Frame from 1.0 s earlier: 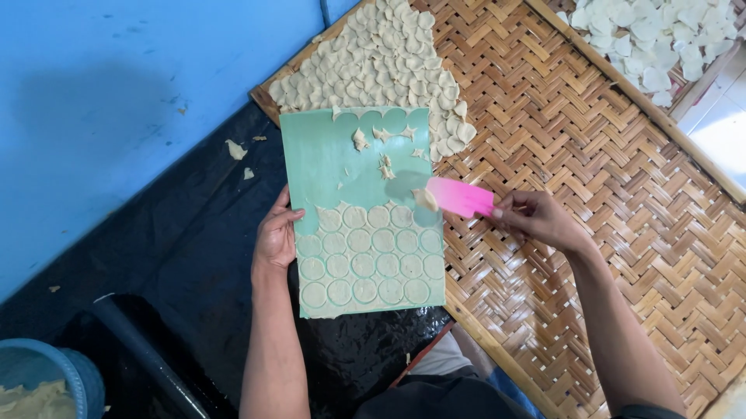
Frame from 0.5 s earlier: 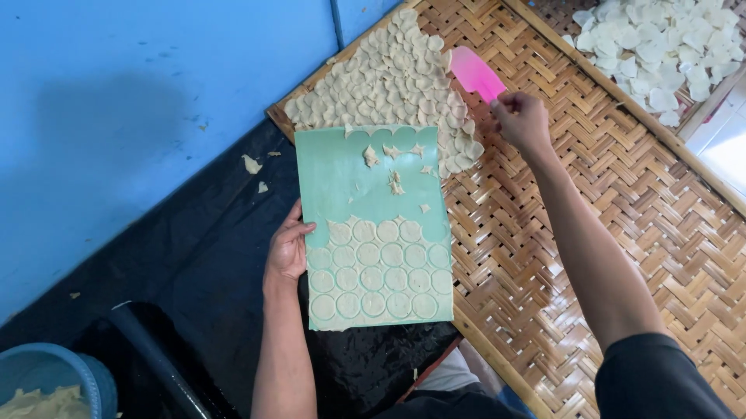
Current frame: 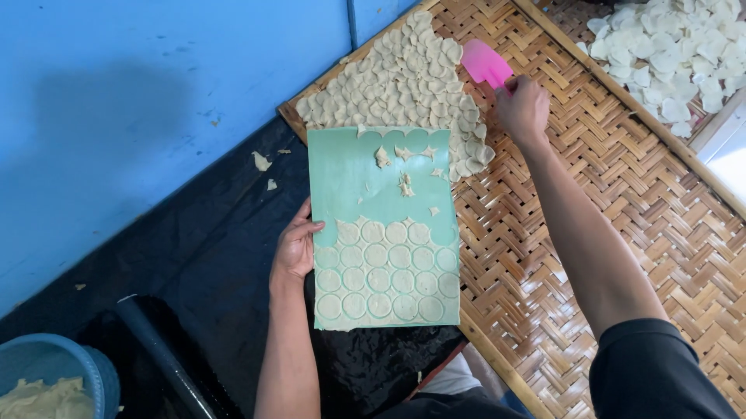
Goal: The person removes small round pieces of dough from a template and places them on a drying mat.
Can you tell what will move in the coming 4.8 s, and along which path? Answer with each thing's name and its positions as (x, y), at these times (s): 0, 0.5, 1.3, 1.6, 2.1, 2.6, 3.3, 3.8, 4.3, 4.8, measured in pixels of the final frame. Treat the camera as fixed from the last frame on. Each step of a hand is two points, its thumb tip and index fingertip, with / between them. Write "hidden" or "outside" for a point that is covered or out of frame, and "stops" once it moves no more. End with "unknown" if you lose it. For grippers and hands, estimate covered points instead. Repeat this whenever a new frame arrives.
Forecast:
green template board: (384, 228) (377, 218) (379, 215) (382, 213) (384, 214) stops
pink spatula: (490, 68) (489, 117) (467, 237) (470, 227) (470, 202) (451, 208) (468, 210) (460, 215) (482, 98) (474, 8)
small round dough piece: (418, 234) (418, 234) (418, 234) (418, 234) (418, 234) (418, 234) (418, 234) (414, 221) (451, 75) outside
right hand: (501, 89)/(508, 89) (505, 149)/(508, 146) (490, 259)/(504, 256) (491, 249)/(505, 248) (491, 225)/(500, 221) (473, 228)/(479, 221) (493, 226)/(502, 218) (487, 226)/(492, 223) (502, 124)/(500, 133) (485, 29)/(487, 40)

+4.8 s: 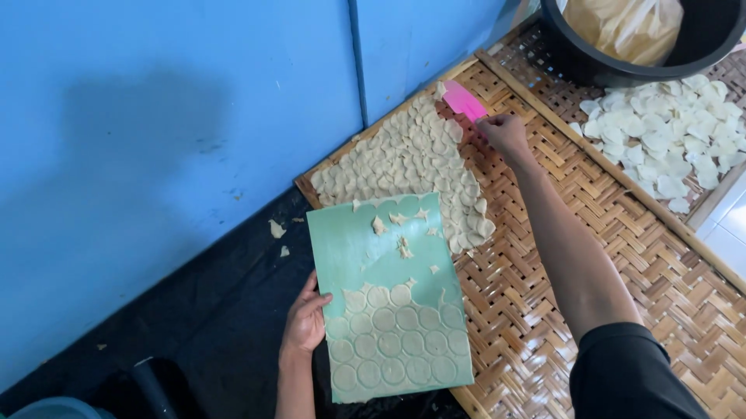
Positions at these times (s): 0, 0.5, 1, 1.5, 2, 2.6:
green template board: (389, 296) (390, 300) (383, 280) (377, 275) (375, 280) (374, 280)
pink spatula: (466, 104) (462, 106) (475, 110) (443, 265) (439, 291) (433, 284)
small round dough piece: (439, 90) (433, 101) (429, 114) (429, 114) (429, 114) hidden
left hand: (329, 298)/(330, 265) (330, 297)/(326, 268) (326, 284)/(321, 265) (317, 279)/(318, 276) (307, 273)/(315, 285) (305, 274)/(313, 286)
right hand: (477, 121)/(480, 129) (473, 121)/(481, 122) (497, 140)/(498, 134) (468, 294)/(470, 281) (464, 316)/(467, 306) (457, 303)/(459, 294)

